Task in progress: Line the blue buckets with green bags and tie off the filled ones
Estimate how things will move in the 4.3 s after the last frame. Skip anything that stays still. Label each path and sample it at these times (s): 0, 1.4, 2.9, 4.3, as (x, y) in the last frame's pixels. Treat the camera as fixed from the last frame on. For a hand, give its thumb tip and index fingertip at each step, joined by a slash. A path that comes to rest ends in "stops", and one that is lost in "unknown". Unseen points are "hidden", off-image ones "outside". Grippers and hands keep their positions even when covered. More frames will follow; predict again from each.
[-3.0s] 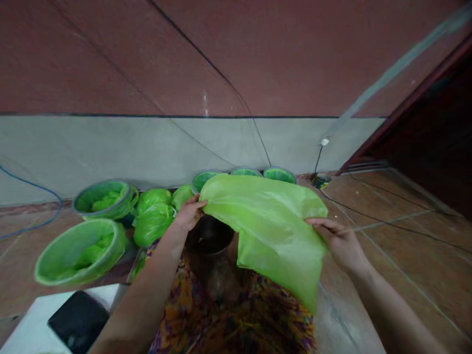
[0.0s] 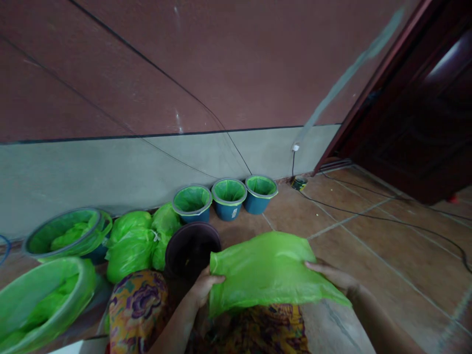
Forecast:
green plastic bag: (267, 271) (252, 251) (200, 252) (200, 252)
left hand: (227, 281)/(226, 268) (179, 254)/(180, 256) (195, 251)/(194, 253) (166, 249)/(171, 245)
right hand: (305, 263)/(296, 265) (321, 238)/(315, 240) (206, 247)/(203, 251) (222, 235)/(224, 238)

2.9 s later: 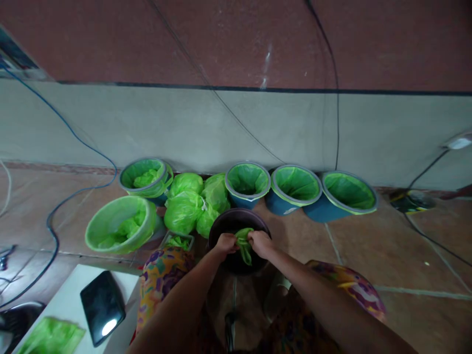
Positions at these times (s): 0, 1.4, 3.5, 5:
green plastic bag: (244, 244) (246, 247) (240, 260) (236, 242)
dark maroon bucket: (239, 243) (239, 243) (239, 243) (249, 252)
left hand: (240, 241)/(238, 242) (213, 227)/(217, 223) (229, 224)/(229, 223) (210, 242)/(207, 238)
right hand: (252, 242)/(247, 243) (279, 242)/(279, 245) unknown

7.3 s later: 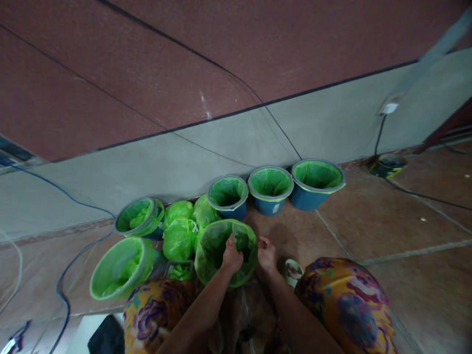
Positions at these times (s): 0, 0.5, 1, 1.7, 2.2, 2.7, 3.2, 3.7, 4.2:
green plastic bag: (223, 252) (223, 251) (222, 254) (229, 255) (229, 255) (232, 255) (235, 256) stops
dark maroon bucket: hidden (224, 252) (223, 253) (229, 256) (229, 256) (231, 255) (235, 257) stops

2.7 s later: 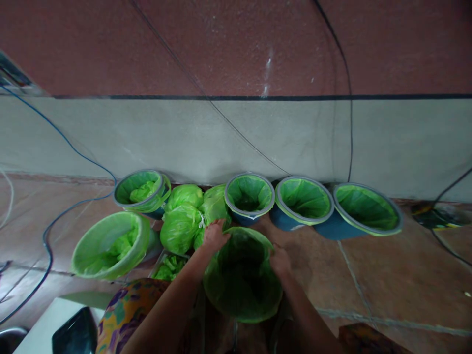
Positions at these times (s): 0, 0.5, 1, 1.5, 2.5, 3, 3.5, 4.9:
green plastic bag: (243, 274) (248, 278) (247, 279) (249, 281) (250, 280) (253, 277) (254, 278) (248, 276)
dark maroon bucket: (243, 275) (248, 280) (247, 281) (249, 282) (250, 281) (253, 279) (254, 279) (248, 278)
left hand: (228, 235)/(226, 221) (236, 236)/(238, 230) (229, 241)/(237, 240) (239, 233)/(242, 231) (239, 236)/(239, 234) (237, 227)/(238, 221) (243, 235)/(247, 230) (233, 224)/(237, 226)

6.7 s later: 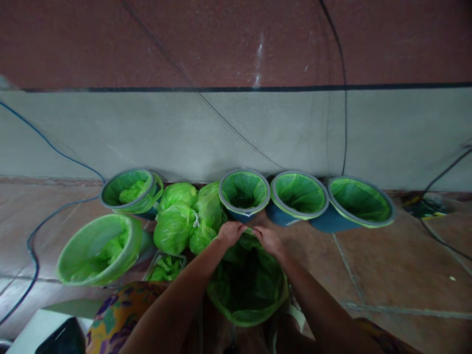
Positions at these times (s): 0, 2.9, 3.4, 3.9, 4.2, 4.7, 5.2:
left hand: (247, 227)/(245, 230) (218, 248)/(207, 230) (228, 225)/(232, 226) (220, 243)/(226, 242) (237, 222)/(238, 220) (235, 228)/(235, 228) (228, 232)/(222, 216)

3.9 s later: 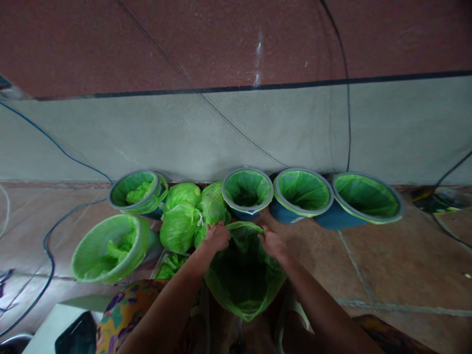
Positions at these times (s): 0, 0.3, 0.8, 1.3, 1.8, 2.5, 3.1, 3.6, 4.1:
left hand: (223, 241)/(229, 240) (240, 220)/(241, 218) (238, 226)/(238, 226) (232, 230)/(226, 214) (235, 218)/(236, 217) (234, 228)/(235, 221) (236, 218)/(238, 221) (234, 231)/(232, 230) (229, 229)/(223, 218)
right hand: (260, 233)/(262, 227) (253, 220)/(251, 222) (254, 234)/(251, 225) (257, 228)/(256, 230) (276, 233)/(278, 230) (259, 230)/(258, 233) (265, 222)/(264, 219) (256, 229)/(254, 226) (255, 231)/(254, 220)

